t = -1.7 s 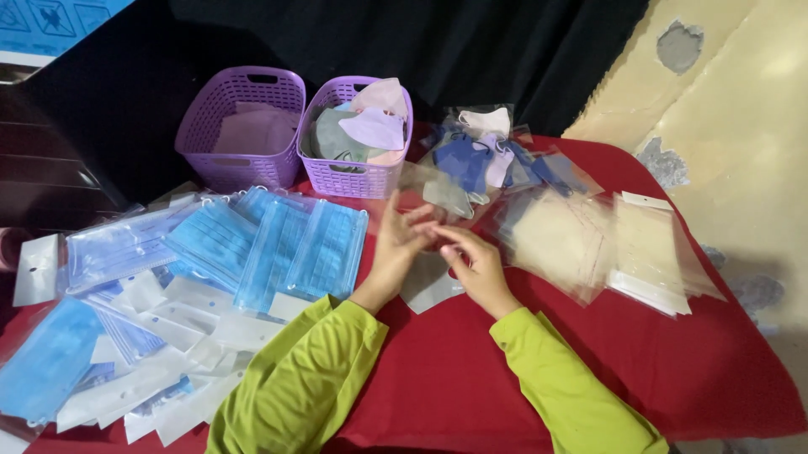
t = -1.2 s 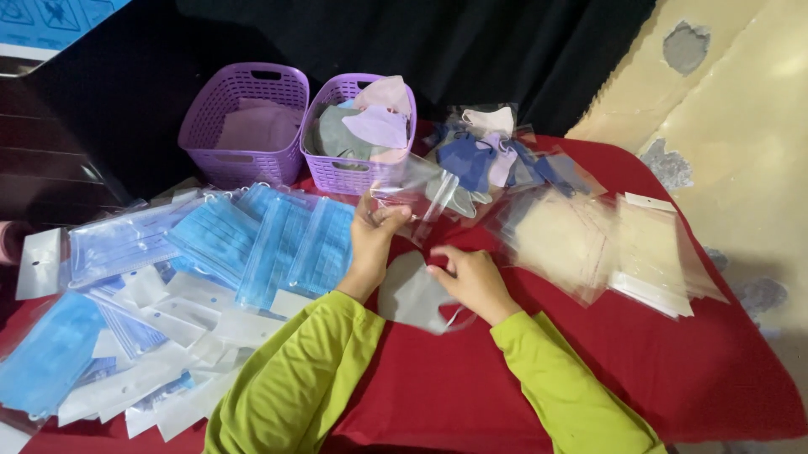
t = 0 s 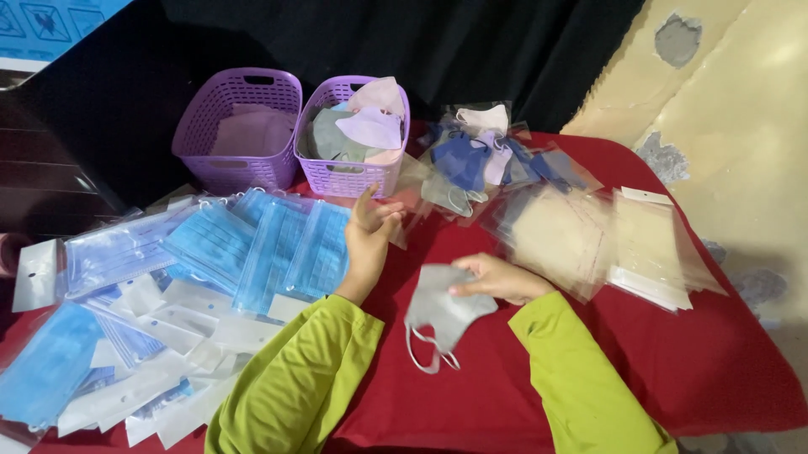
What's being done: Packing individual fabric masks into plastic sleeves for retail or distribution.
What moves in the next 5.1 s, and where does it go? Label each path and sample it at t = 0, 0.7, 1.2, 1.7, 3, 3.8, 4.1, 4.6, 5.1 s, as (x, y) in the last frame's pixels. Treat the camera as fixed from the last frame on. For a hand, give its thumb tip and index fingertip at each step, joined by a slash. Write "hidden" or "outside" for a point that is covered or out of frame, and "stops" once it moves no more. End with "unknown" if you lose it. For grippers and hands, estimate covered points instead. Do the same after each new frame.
light grey fabric mask: (446, 304) (459, 233) (465, 235) (468, 223) (460, 238) (460, 238) (451, 249) (455, 234) (451, 235)
left hand: (397, 215)/(375, 182) (411, 223)/(392, 185) (408, 222)/(390, 184) (414, 223)/(394, 184) (408, 217)/(392, 188) (417, 223)/(402, 190) (414, 230)/(402, 203) (414, 230)/(399, 211) (402, 222)/(395, 207)
right hand: (448, 292)/(440, 280) (473, 228)/(471, 222) (475, 231)/(476, 221) (482, 219)/(482, 210) (471, 237)/(471, 220) (470, 236)/(472, 217) (459, 247)/(461, 225) (467, 236)/(478, 214) (450, 248)/(458, 215)

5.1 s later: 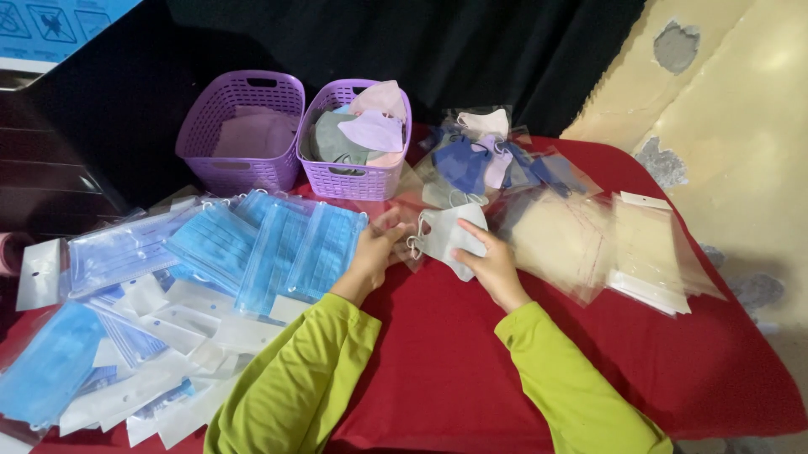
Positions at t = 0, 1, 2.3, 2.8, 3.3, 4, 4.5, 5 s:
light grey fabric mask: (452, 237) (469, 219) (469, 219) (456, 224) (446, 222) (442, 221) (437, 216) (436, 224)
clear plastic sleeve: (401, 207) (410, 196) (423, 205) (438, 213) (435, 218) (431, 220) (432, 221) (433, 228)
left hand: (403, 225)/(396, 210) (413, 220)/(405, 197) (423, 220)/(420, 209) (431, 227)/(411, 189) (433, 230)/(412, 188) (451, 247)/(445, 230) (452, 260)/(443, 265) (454, 261)/(449, 252)
right hand: (450, 251)/(458, 218) (466, 236)/(479, 203) (466, 233)/(486, 200) (458, 237)/(480, 196) (471, 231)/(482, 212) (467, 233)/(484, 224) (469, 232)/(483, 217) (467, 233)/(470, 223)

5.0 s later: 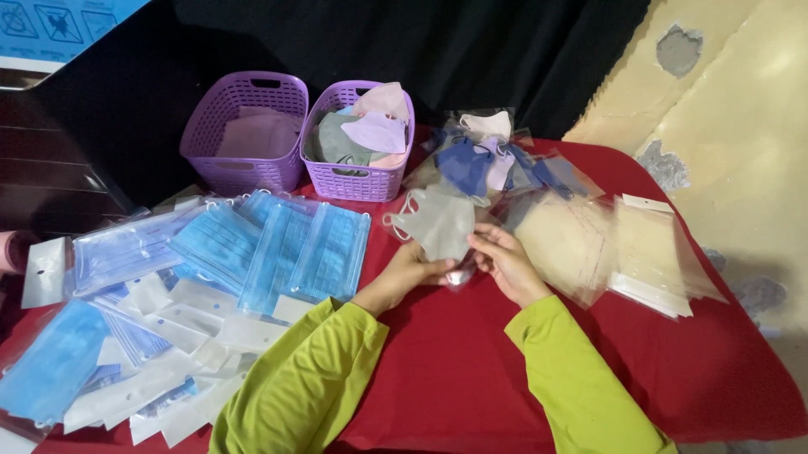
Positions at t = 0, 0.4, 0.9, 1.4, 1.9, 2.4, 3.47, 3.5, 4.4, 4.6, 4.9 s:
light grey fabric mask: (439, 224) (481, 131) stops
clear plastic sleeve: (437, 228) (481, 131) stops
lilac fabric mask: (376, 132) (376, 132) (376, 132) (385, 125) (422, 113) (434, 265) (464, 169) (472, 194) (445, 276) (445, 276) (430, 268)
clear plastic sleeve: hidden hidden hidden hidden hidden (557, 233) (557, 234) (554, 233) (442, 226) (426, 224) (419, 216)
dark grey fabric mask: hidden hidden hidden (338, 128) (385, 211) (432, 296) (349, 125) stops
left hand: (457, 262)/(452, 253) (460, 276)/(451, 243) (419, 203)/(419, 179) (394, 132)/(367, 137) (402, 104)/(406, 74) (422, 245)/(434, 234) (446, 180)/(475, 147) (448, 194)/(478, 163) (458, 264)/(433, 216) (426, 235)/(395, 200) (408, 216)/(375, 189)
right hand: (470, 235)/(473, 224) (494, 218)/(499, 208) (458, 248)/(462, 231) (459, 253)/(455, 242) (479, 239)/(478, 232) (526, 235)/(541, 229) (526, 234)/(540, 228) (525, 234)/(540, 228) (493, 223)/(469, 214) (494, 223)/(487, 213) (432, 265)/(436, 238)

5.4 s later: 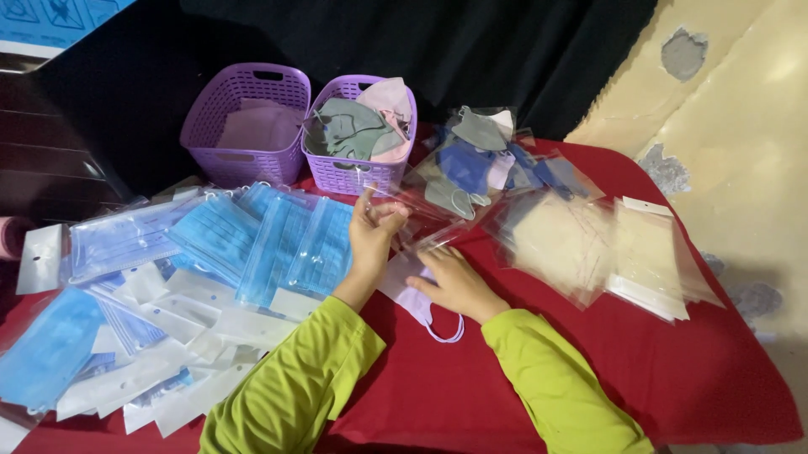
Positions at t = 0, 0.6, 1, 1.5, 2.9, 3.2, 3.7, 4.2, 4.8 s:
lilac fabric mask: (410, 285) (447, 331) (447, 329) (448, 259) (473, 241) (468, 242) (488, 226) (474, 235) (479, 232)
left hand: (406, 212)/(370, 185) (402, 212)/(369, 184) (401, 213)/(368, 184) (404, 214)/(371, 184) (420, 227)/(394, 196) (422, 227)/(397, 199) (414, 217)/(400, 198) (419, 217)/(409, 198) (425, 224)/(418, 202)
right hand: (408, 278)/(413, 251) (439, 304)/(437, 266) (451, 330)/(451, 307) (456, 256)/(457, 253) (483, 232)/(481, 218) (466, 238)/(489, 206) (486, 229)/(497, 199) (468, 240)/(495, 205) (478, 235)/(510, 197)

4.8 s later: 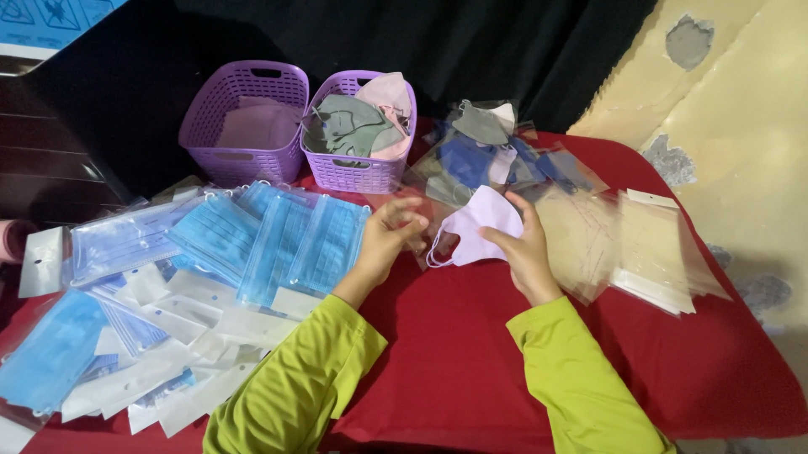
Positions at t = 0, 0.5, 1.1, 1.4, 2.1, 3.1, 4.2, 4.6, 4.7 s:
lilac fabric mask: (480, 228) (482, 218) (478, 218) (477, 219) (460, 226) (451, 228) (441, 219) (451, 227) (467, 184)
clear plastic sleeve: (404, 222) (417, 227) (423, 226) (414, 223) (423, 221) (432, 224) (436, 223) (445, 227) (463, 186)
left hand: (425, 220)/(417, 198) (427, 221)/(418, 196) (426, 221)/(415, 197) (439, 229)/(415, 188) (436, 225)/(401, 175) (458, 235)/(439, 200) (460, 242)/(450, 229) (457, 249)/(442, 229) (450, 239)/(421, 220)
right hand: (479, 231)/(511, 192) (488, 213)/(500, 194) (467, 229)/(505, 199) (467, 231)/(515, 191) (459, 228)/(464, 217) (475, 224)/(478, 223) (473, 227)/(493, 214) (483, 230)/(482, 218) (496, 216)/(497, 204)

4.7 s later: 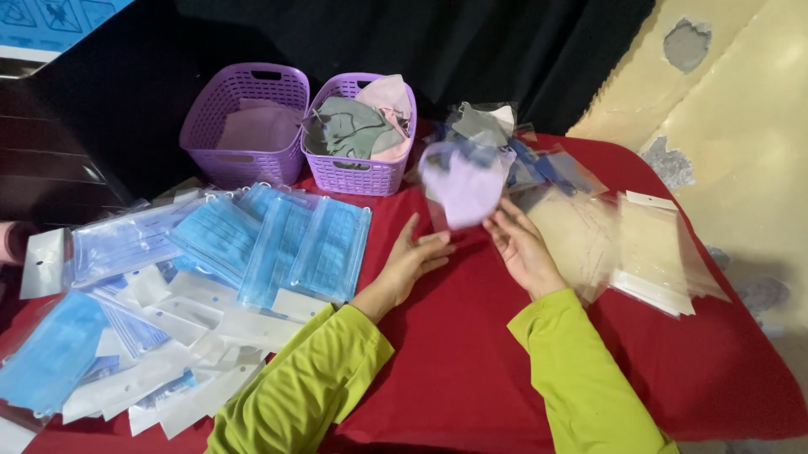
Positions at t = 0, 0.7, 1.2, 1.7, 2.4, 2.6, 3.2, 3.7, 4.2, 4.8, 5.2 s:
lilac fabric mask: (467, 185) (450, 139) stops
clear plastic sleeve: (463, 188) (449, 139) stops
dark grey fabric mask: (347, 120) (356, 117) (396, 135) (456, 291) (458, 294) (458, 294) (458, 294) (450, 297) (453, 314) (464, 258) (462, 267)
clear plastic sleeve: hidden hidden hidden (554, 232) (448, 229) (423, 199) (432, 223) (441, 218) (381, 215) (423, 214) (438, 210)
left hand: (450, 240)/(421, 222) (375, 137)/(357, 125) (426, 119)/(420, 102) (450, 266)/(450, 245) (485, 261)/(458, 220) (443, 234)/(425, 202) (430, 218)/(426, 210) (443, 223)/(440, 222) (402, 205)/(402, 203) (421, 210)/(419, 204) (433, 223)/(432, 215)
right hand: (496, 218)/(498, 206) (461, 253)/(462, 235) (503, 228)/(502, 219) (553, 237)/(558, 238) (496, 223)/(460, 224) (486, 224)/(488, 209) (453, 251)/(459, 238) (451, 290)/(474, 281) (455, 293)/(445, 279) (480, 232)/(481, 230) (473, 235)/(472, 232)

